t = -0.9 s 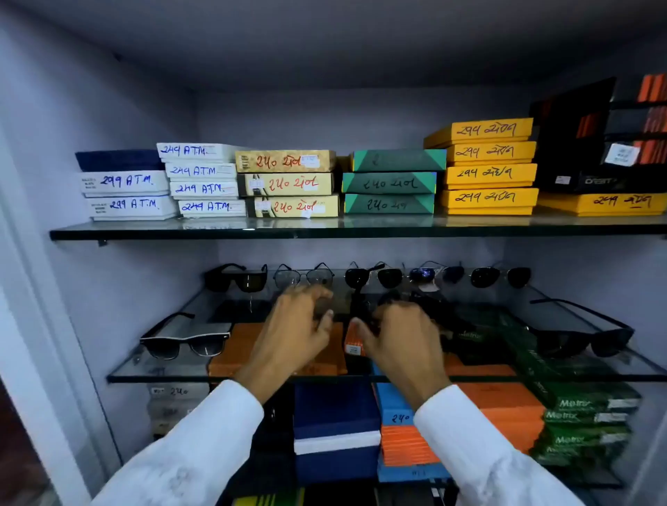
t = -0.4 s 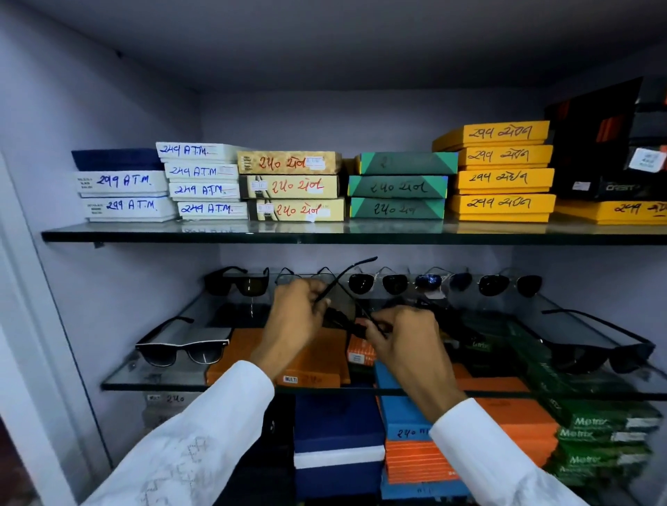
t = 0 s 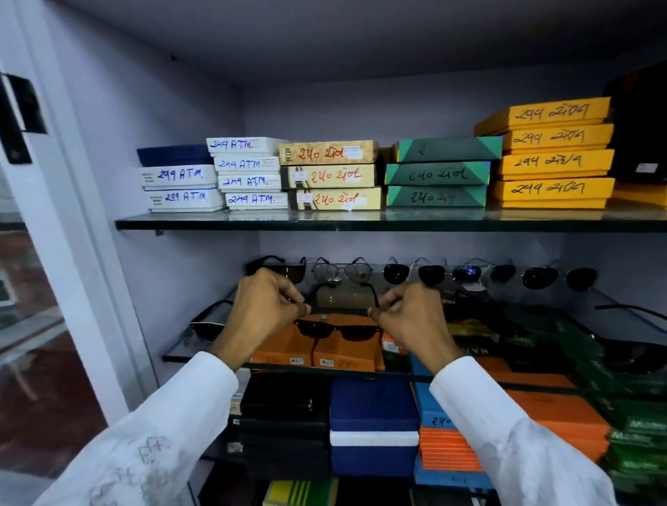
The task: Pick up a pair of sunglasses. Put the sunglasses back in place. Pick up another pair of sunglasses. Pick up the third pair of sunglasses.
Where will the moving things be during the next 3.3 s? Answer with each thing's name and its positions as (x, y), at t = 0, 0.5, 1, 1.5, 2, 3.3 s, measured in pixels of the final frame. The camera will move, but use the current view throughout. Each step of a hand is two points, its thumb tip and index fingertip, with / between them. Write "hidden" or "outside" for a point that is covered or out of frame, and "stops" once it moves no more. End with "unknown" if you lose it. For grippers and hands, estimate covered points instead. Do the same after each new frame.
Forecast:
black thin-framed sunglasses: (337, 330) (321, 334) (307, 333) stops
brown-tinted sunglasses: hidden (448, 311) (437, 311) (438, 315) (417, 337) (431, 336)
dark metal-framed sunglasses: hidden hidden hidden hidden (536, 317) (506, 302)
left hand: (310, 308)/(303, 306) (295, 310)/(284, 311) (411, 306)/(403, 305) (406, 304)/(404, 304) (377, 311)/(373, 311) (477, 283)/(468, 288)
right hand: (370, 308)/(375, 307) (349, 308)/(368, 322) (462, 309)/(447, 298) (451, 301)/(451, 285) (446, 310)/(440, 308) (552, 285)/(551, 276)

